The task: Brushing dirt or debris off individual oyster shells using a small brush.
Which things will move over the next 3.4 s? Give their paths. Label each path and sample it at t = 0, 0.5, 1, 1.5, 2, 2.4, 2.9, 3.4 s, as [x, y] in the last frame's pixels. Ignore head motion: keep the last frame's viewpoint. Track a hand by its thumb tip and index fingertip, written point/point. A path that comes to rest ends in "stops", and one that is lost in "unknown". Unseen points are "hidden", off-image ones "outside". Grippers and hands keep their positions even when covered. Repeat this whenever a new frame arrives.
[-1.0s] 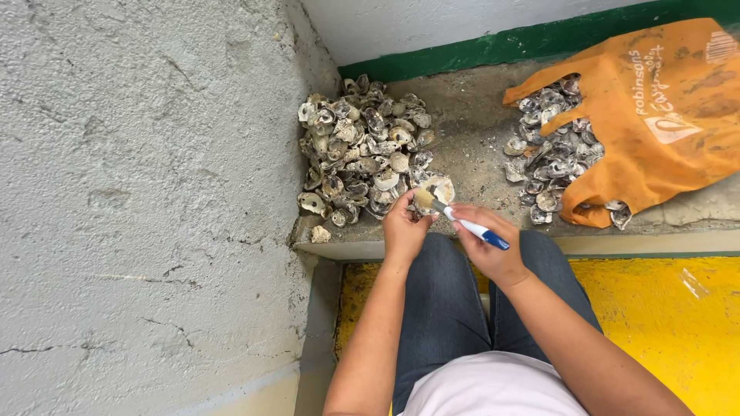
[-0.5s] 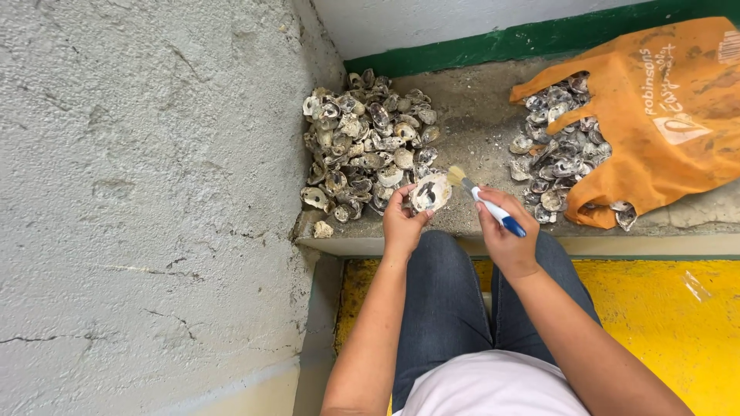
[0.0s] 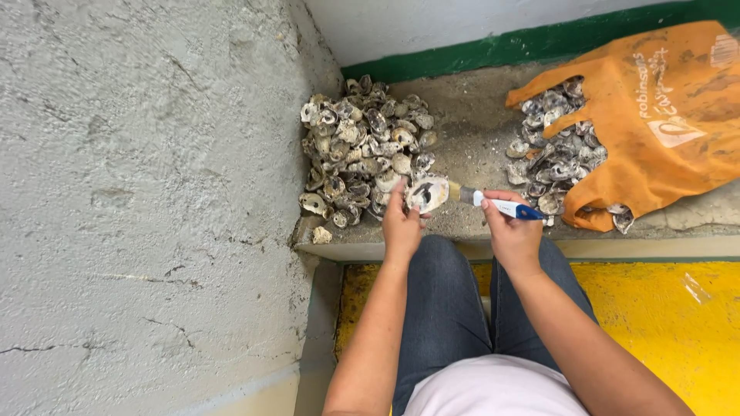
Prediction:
small paintbrush with white and blue handle: [495, 203] [486, 203] [482, 206] [465, 222] [483, 209] [483, 208] [474, 203] [490, 199]
white oyster shell: [427, 193] [432, 208] [421, 202] [413, 203] [422, 192] [419, 190] [424, 192] [424, 197]
left hand: [415, 207]/[406, 178] [420, 208]/[419, 197] [426, 209]/[421, 201] [419, 208]/[420, 205] [410, 199]/[409, 196] [412, 201]/[409, 199] [420, 207]/[415, 193] [422, 212]/[421, 200]
right hand: [484, 203]/[485, 196] [481, 201]/[479, 195] [473, 212]/[471, 203] [460, 220]/[460, 211] [473, 214]/[471, 205] [471, 213]/[470, 203] [470, 210]/[470, 199] [482, 200]/[484, 190]

